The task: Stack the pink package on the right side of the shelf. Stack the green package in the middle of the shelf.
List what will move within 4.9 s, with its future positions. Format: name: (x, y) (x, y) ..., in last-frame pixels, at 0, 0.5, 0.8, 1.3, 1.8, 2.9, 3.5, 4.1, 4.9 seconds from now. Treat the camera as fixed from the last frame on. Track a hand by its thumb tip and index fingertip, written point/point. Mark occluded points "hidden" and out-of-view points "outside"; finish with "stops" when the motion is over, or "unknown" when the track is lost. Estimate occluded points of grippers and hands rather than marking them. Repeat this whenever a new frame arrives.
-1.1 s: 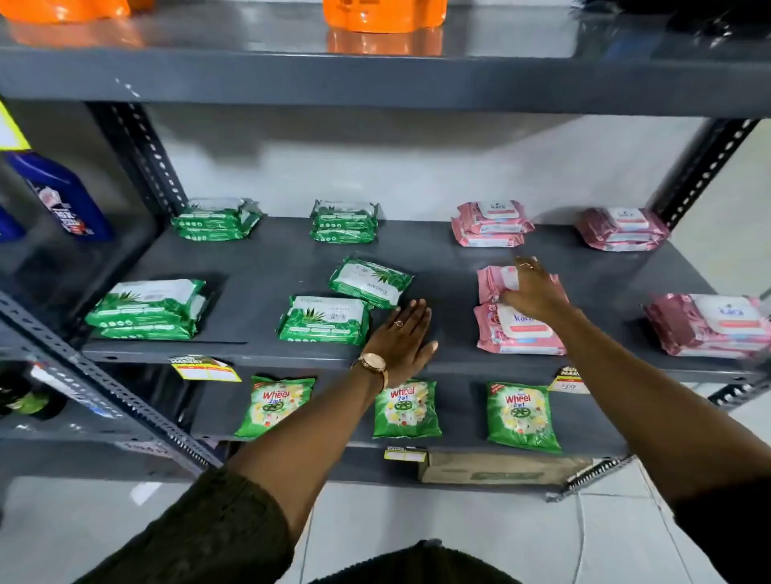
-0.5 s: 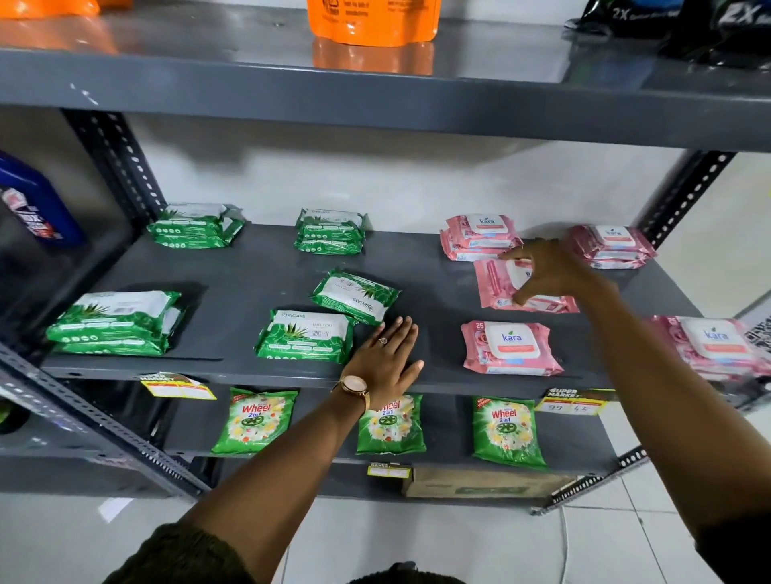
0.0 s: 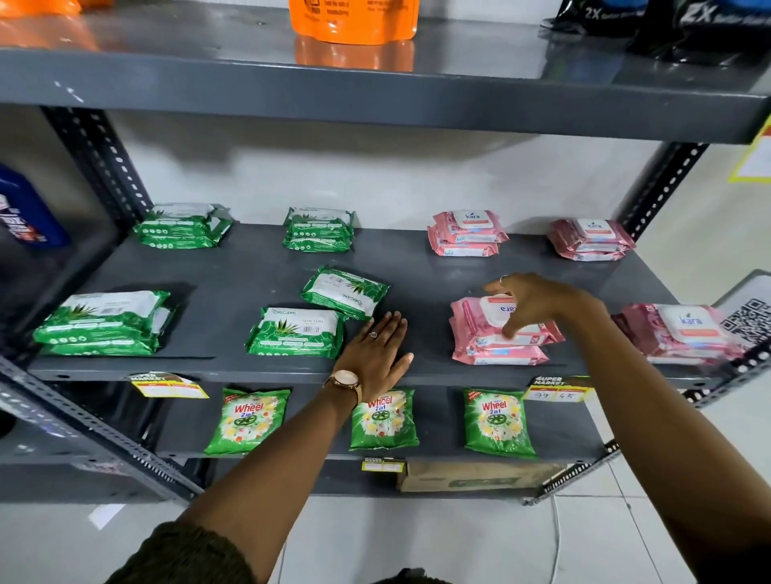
green aloe wipes pack: (345, 293) (345, 293) (345, 293) (345, 293) (345, 293) (298, 304) (299, 318) (300, 318) (307, 319)
left hand: (410, 353)/(402, 316) (409, 352)/(402, 316) (408, 352)/(401, 317) (407, 353)/(400, 317) (409, 352)/(402, 312) (311, 327)/(314, 293) (276, 288)/(286, 260) (311, 350)/(307, 310) (320, 326)/(306, 282)
right hand: (504, 340)/(488, 290) (524, 309)/(494, 280) (524, 331)/(477, 299) (495, 340)/(485, 294) (489, 339)/(483, 288) (371, 355)/(391, 325) (372, 359)/(391, 325) (373, 359)/(391, 325) (439, 308)/(458, 278)

